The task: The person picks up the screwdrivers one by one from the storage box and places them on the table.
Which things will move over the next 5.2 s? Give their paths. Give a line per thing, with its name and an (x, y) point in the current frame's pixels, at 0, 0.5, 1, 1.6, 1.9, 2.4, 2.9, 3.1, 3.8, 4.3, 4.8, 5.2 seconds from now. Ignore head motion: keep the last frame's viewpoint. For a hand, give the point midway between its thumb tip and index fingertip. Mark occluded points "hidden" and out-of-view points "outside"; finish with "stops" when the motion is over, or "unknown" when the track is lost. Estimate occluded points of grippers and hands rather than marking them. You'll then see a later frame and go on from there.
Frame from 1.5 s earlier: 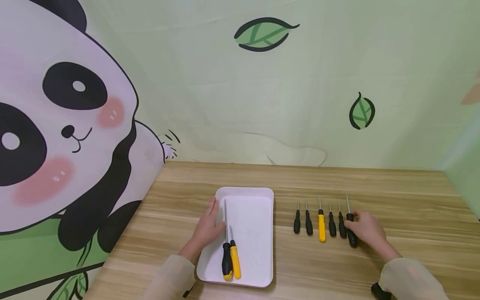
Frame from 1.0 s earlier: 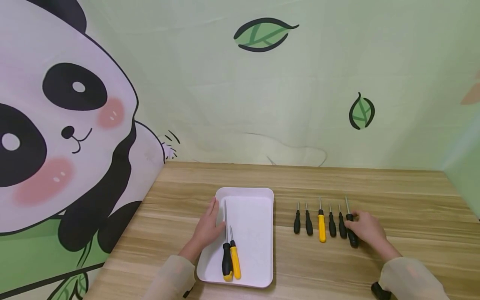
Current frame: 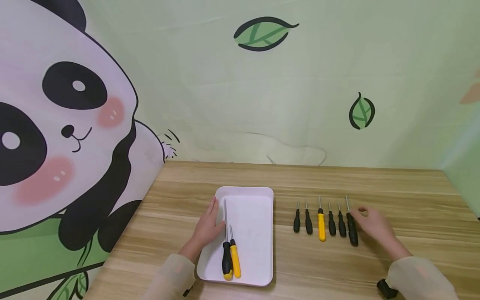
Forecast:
right hand: (343, 205) (341, 201) (333, 197) (324, 199) (319, 200) (308, 203) (295, 210) (290, 213) (270, 224) (262, 231) (257, 237) (250, 240)

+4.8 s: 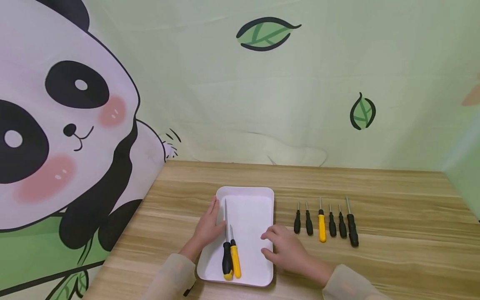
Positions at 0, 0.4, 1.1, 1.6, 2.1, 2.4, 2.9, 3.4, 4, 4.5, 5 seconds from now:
right hand: (258, 237) (251, 240) (241, 241) (235, 241) (233, 242) (232, 243) (232, 243) (232, 242) (232, 245) (233, 246) (237, 242)

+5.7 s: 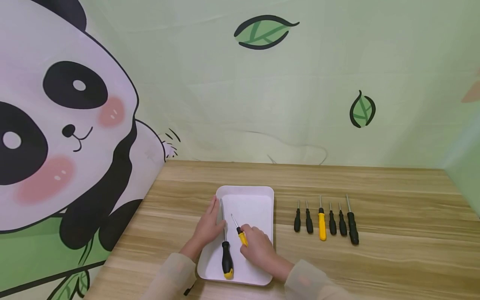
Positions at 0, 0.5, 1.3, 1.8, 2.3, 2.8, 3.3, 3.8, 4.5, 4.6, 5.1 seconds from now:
yellow-handled screwdriver: (244, 239) (247, 233) (256, 221) (263, 215) (273, 211) (279, 209) (289, 207) (298, 206) (311, 205) (313, 205) (324, 204)
right hand: (240, 231) (243, 225) (251, 214) (258, 209) (266, 205) (273, 203) (283, 200) (292, 200) (304, 199) (306, 199) (315, 198)

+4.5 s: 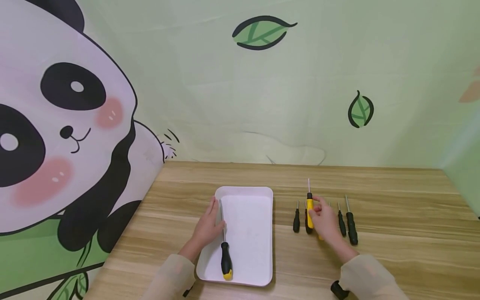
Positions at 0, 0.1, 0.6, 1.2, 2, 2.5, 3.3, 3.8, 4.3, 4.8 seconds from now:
yellow-handled screwdriver: (310, 205) (312, 205) (323, 204) (332, 206) (348, 206) (355, 210) (356, 217) (355, 219) stops
right hand: (303, 200) (305, 199) (314, 198) (326, 199) (340, 201) (347, 205) (350, 212) stops

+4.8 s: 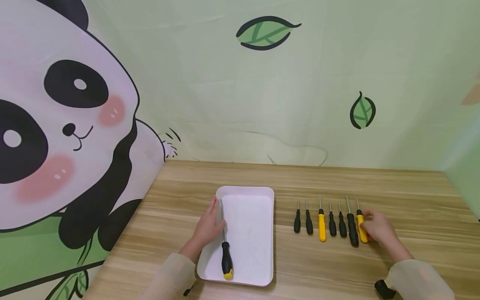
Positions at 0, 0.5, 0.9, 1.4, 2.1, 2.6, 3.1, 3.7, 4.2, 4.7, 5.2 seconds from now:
right hand: (351, 215) (352, 215) (353, 215) (355, 213) (352, 208) (344, 205) (334, 203) (321, 208) (311, 211) (299, 212) (288, 215)

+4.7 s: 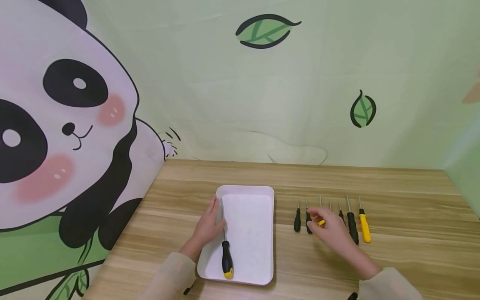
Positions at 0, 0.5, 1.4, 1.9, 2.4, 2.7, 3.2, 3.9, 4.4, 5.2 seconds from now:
right hand: (299, 211) (288, 214) (274, 220) (266, 225) (259, 228) (255, 230) (245, 234) (237, 238) (232, 240) (226, 241)

